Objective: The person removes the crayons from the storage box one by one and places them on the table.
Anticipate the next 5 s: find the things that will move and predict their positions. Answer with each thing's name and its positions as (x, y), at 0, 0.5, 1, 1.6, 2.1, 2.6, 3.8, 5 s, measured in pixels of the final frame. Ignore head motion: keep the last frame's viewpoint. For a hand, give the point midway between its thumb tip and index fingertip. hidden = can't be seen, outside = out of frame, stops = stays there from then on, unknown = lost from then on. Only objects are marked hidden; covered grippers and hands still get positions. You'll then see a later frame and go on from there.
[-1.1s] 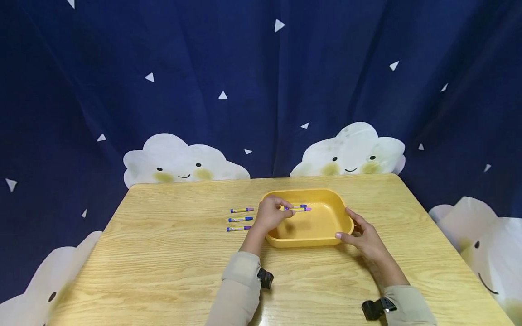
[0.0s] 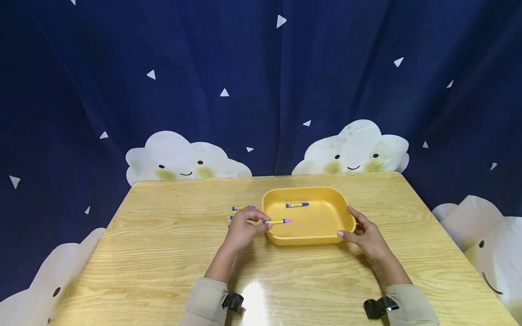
pink crayon with yellow wrapper: (277, 222) (259, 228) (244, 234) (241, 239) stops
left hand: (273, 223) (256, 230) (242, 235) (239, 237) (237, 240) (238, 234) (282, 201) (298, 200)

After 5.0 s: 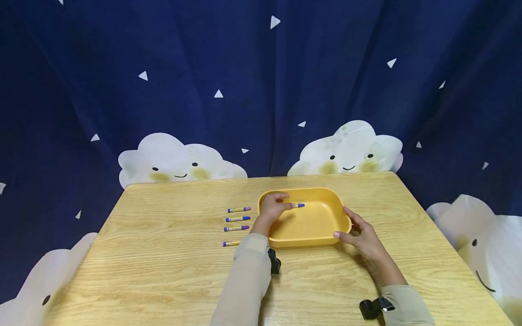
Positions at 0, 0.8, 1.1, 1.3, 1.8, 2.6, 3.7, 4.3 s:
blue crayon with yellow wrapper: (294, 206) (293, 208) (293, 209) (294, 210) (299, 207) (299, 213) (270, 234) (241, 247)
left hand: (294, 201) (294, 210) (295, 213) (295, 212) (298, 209) (298, 215) (267, 236) (238, 248)

